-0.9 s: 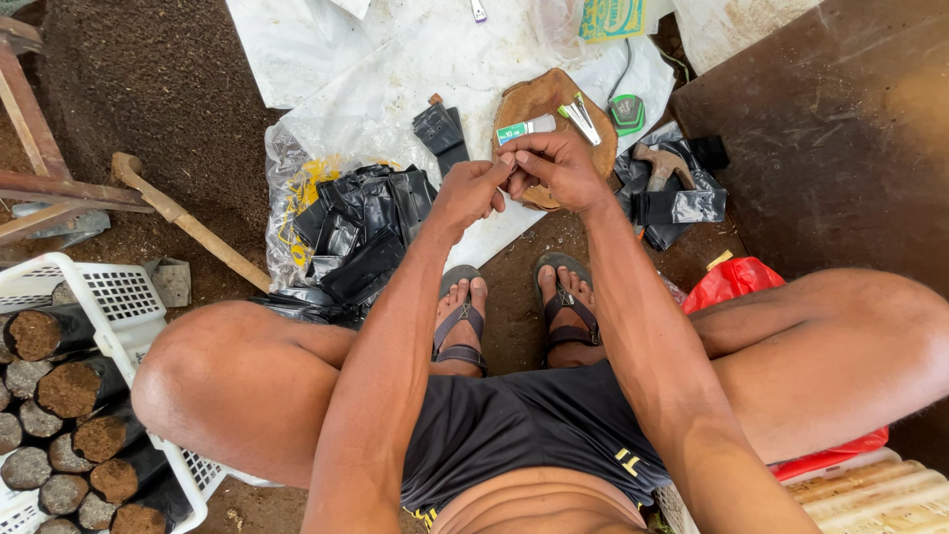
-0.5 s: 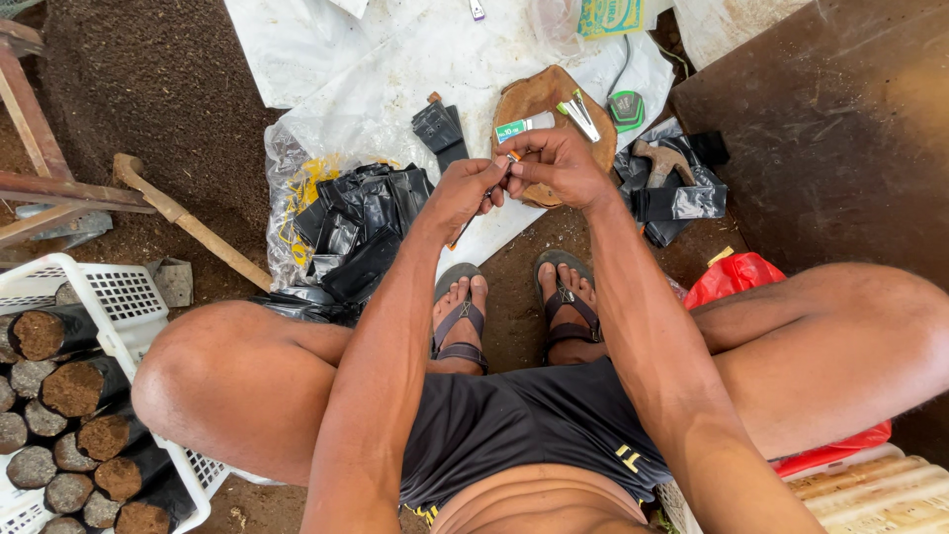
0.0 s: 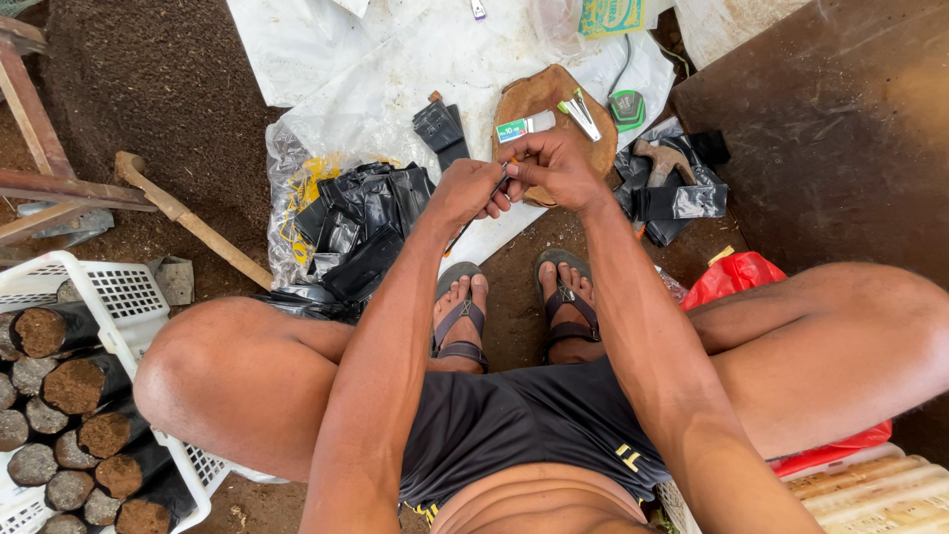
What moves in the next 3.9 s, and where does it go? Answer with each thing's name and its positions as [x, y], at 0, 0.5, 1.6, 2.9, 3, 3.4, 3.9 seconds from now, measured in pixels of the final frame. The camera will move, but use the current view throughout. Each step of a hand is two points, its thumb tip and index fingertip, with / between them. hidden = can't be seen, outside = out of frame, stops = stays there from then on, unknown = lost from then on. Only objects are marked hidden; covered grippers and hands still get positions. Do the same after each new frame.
metal stapler with orange tips: [486, 199] [483, 207] [500, 161] [469, 136] stops
left hand: [502, 165]/[508, 197] [497, 178]/[516, 180] [491, 179]/[490, 157] [486, 148]/[471, 127] [485, 149]/[469, 124] [484, 157]/[467, 129] [486, 157]/[467, 122]
right hand: [510, 169]/[502, 160] [518, 163]/[512, 155] [521, 168]/[524, 152] [496, 158]/[493, 145] [493, 161]/[493, 149] [492, 168]/[495, 157] [497, 164]/[498, 150]

